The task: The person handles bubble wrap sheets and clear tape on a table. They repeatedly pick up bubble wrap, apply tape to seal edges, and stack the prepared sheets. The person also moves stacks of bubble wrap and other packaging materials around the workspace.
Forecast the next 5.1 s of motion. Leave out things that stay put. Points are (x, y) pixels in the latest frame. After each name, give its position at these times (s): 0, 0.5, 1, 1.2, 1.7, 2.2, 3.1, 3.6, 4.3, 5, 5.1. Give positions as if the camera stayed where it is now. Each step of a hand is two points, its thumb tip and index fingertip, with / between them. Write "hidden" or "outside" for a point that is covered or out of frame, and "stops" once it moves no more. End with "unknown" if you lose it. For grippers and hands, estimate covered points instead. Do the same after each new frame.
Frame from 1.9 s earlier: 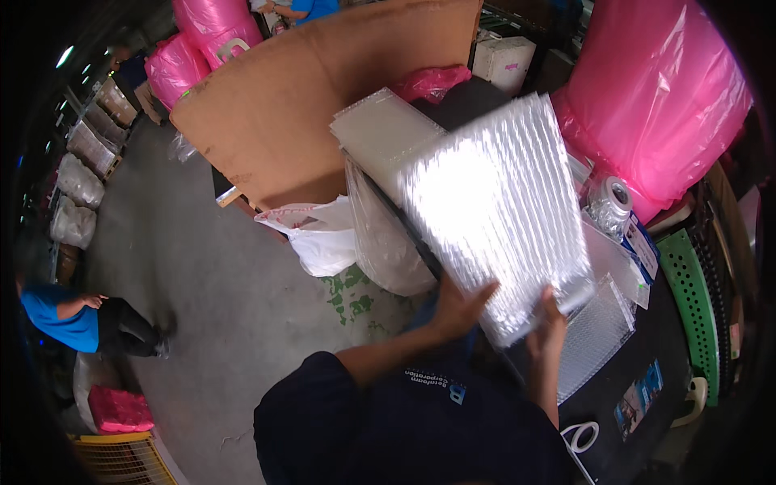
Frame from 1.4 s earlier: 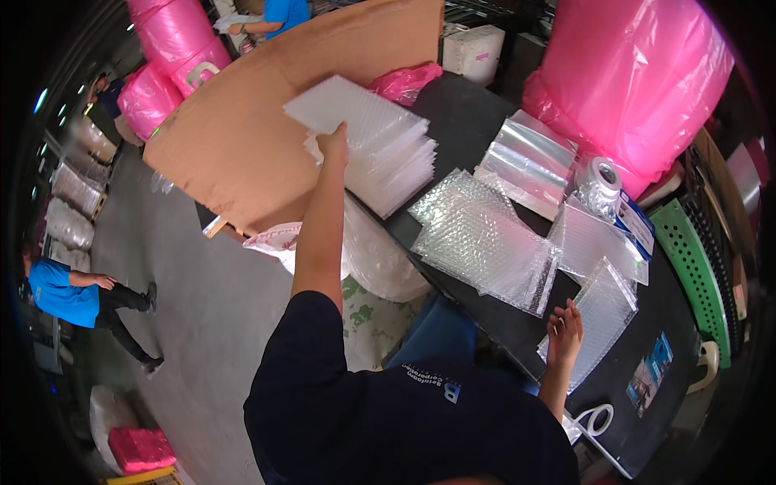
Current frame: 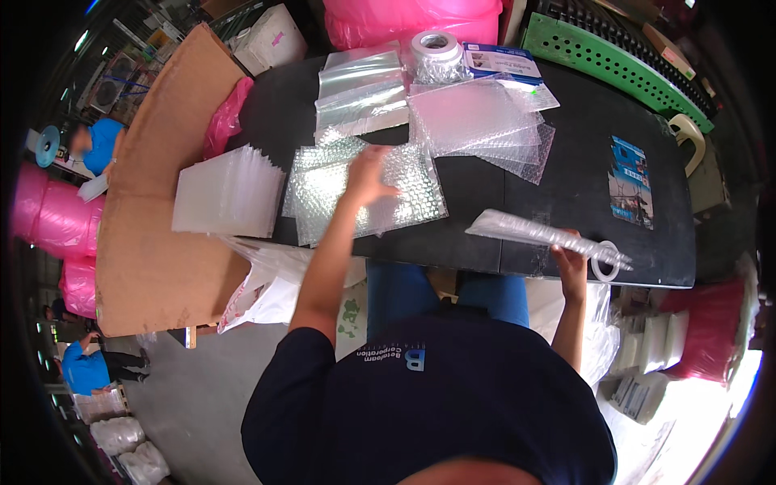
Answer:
small bundle of bubble wrap pouches: (546, 236) (562, 219) (489, 208) (500, 214) (505, 235) (511, 245) (528, 147) (541, 213) (538, 215) (539, 209) (539, 209)
thin bundle of bubble wrap pouches: (361, 194) (361, 194) (361, 194) (361, 194) (361, 194) (361, 194) (361, 194) (366, 179) (366, 182) (385, 221) (386, 221)
left hand: (399, 200)/(389, 156) (362, 159)/(353, 123) (466, 250)/(453, 207) (471, 249)/(461, 224) (462, 247)/(450, 214) (458, 241)/(454, 221) (351, 180)/(322, 170) (328, 203)/(299, 190) (323, 189)/(320, 183) (353, 258)/(335, 234) (354, 255)/(336, 236)
right hand: (554, 243)/(555, 240) (565, 254)/(570, 237) (514, 243)/(549, 198) (513, 247)/(548, 204) (515, 250)/(559, 219) (525, 240)/(539, 198) (537, 224)/(541, 203) (543, 252)/(535, 249) (534, 251)/(546, 247) (443, 230)/(450, 179) (441, 226)/(446, 192)

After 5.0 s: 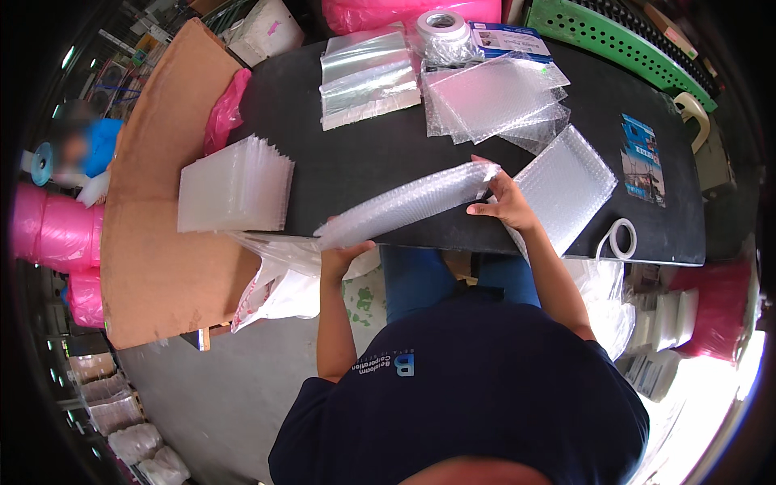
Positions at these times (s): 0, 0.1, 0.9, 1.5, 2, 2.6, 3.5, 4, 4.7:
stack of bubble wrap pouches: (228, 186) (228, 186) (228, 186) (228, 186) (221, 187) (233, 167) (181, 151) (316, 91) (311, 115)
thick stack of bubble wrap pouches: hidden hidden hidden hidden hidden hidden (219, 222) (219, 222) (236, 197)
small bundle of bubble wrap pouches: (564, 188) (564, 188) (551, 192) (546, 192) (537, 207) stops
thin bundle of bubble wrap pouches: (406, 205) (407, 204) (390, 195) (388, 187) (376, 186) stops
left hand: (374, 245)/(353, 221) (374, 241)/(354, 223) (368, 230)/(359, 221) (374, 209)/(354, 201) (244, 196)/(231, 233) (255, 166)/(245, 205) (222, 151)/(223, 154) (360, 106)/(358, 109) (258, 188)/(267, 223)
right hand: (468, 211)/(472, 159) (465, 208)/(468, 173) (584, 214)/(590, 222) (578, 196)/(567, 197) (581, 204)/(607, 211) (590, 206)/(615, 215) (597, 206)/(628, 213) (613, 214)/(642, 223) (601, 196)/(636, 203)

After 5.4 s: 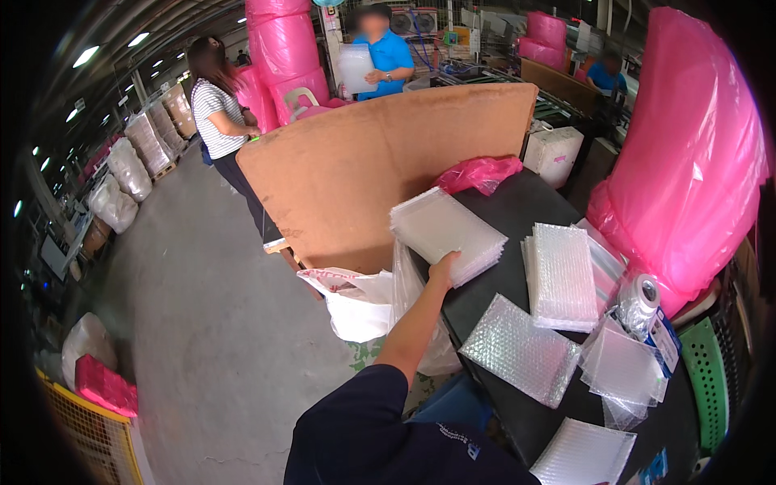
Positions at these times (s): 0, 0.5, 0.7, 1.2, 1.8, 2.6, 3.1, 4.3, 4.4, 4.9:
thick stack of bubble wrap pouches: (449, 234) (575, 361) (562, 382) (563, 394) (570, 396) (573, 388) (567, 384) (575, 391) (574, 393) (568, 396)
left hand: (461, 253)/(454, 259) (500, 397)/(515, 338) (507, 406)/(525, 345) (514, 413)/(525, 365) (524, 414)/(527, 369) (520, 414)/(520, 369) (517, 409)/(513, 366) (516, 413)/(515, 372) (517, 412)/(517, 372) (515, 414)/(514, 379)
right hand: (610, 476)/outside (564, 412)/(588, 379) (552, 419)/(576, 389) (550, 424)/(570, 400) (557, 420)/(586, 403) (562, 418)/(589, 409) (559, 413)/(586, 411) (663, 449)/(684, 433) (644, 443)/(665, 428) (607, 428)/(629, 415)

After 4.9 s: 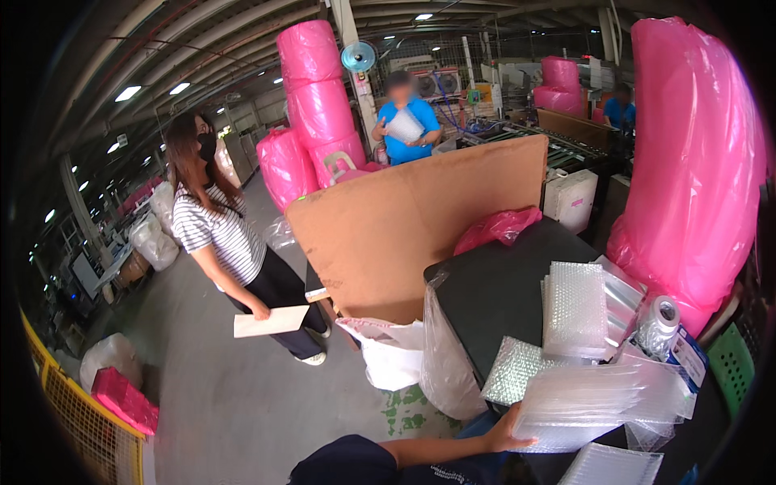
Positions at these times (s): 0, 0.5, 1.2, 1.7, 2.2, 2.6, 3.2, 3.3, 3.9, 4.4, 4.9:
thick stack of bubble wrap pouches: (576, 406) (575, 406) (555, 379) (510, 327) (493, 314) (477, 323) (472, 326) (485, 321) (549, 400) (576, 393) (554, 404)
left hand: (534, 439)/(533, 404) (527, 442)/(529, 404) (525, 433)/(530, 403) (488, 371)/(512, 357) (482, 355)/(496, 335) (474, 360)/(487, 340) (474, 370)/(487, 351) (479, 376)/(492, 358) (512, 381)/(528, 397) (530, 387)/(527, 386) (525, 378)/(541, 391)
right hand: (621, 437)/(645, 423) (627, 450)/(653, 437) unknown

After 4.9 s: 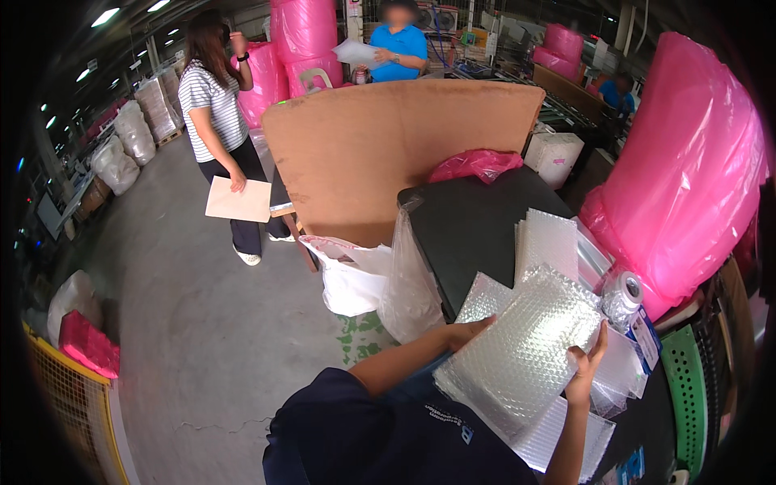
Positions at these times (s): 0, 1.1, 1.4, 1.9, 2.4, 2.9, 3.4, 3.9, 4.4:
thick stack of bubble wrap pouches: (524, 352) (561, 367) (570, 366) (544, 346) (517, 331) (538, 341) stops
left hand: (496, 321)/(508, 337) (511, 396)/(535, 337) (511, 392)/(528, 334) (504, 386)/(516, 341) (479, 339)/(473, 269) (492, 312)/(494, 306) (480, 304)/(502, 307) (489, 301)/(501, 300) (485, 297)/(500, 302)
right hand: (569, 354)/(573, 346) (545, 413)/(569, 398) (544, 415)/(551, 410) (545, 397)/(589, 370) (538, 368)/(544, 317) (523, 362)/(531, 329) (514, 350)/(525, 332) (505, 362)/(516, 340) (513, 347)/(521, 315)

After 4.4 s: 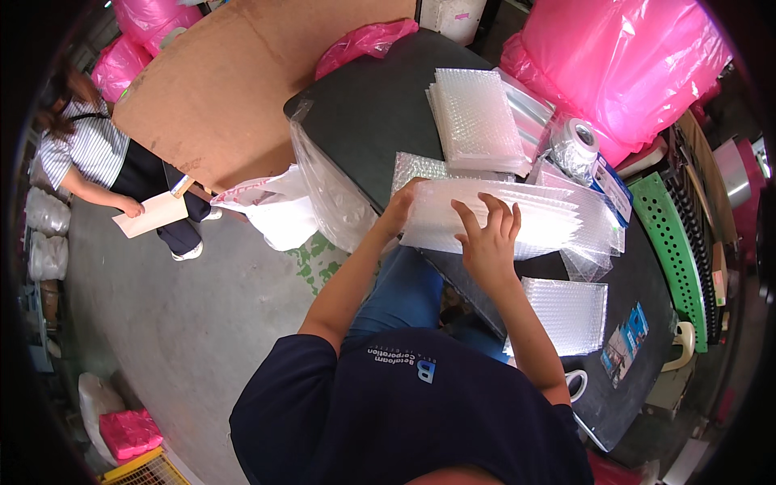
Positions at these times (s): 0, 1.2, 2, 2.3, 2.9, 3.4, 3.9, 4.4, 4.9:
thick stack of bubble wrap pouches: (487, 218) (506, 214) (481, 205) (483, 212) (494, 215) (426, 112) (327, 111) (325, 106) (331, 107)
left hand: (410, 189)/(433, 185) (449, 232)/(434, 191) (444, 231)/(434, 178) (444, 237)/(436, 183) (447, 240)/(439, 184) (378, 161)/(357, 148) (334, 123)/(333, 141) (343, 107)/(360, 130) (319, 110)/(283, 135)
right hand: (464, 236)/(460, 199) (485, 229)/(492, 190) unknown

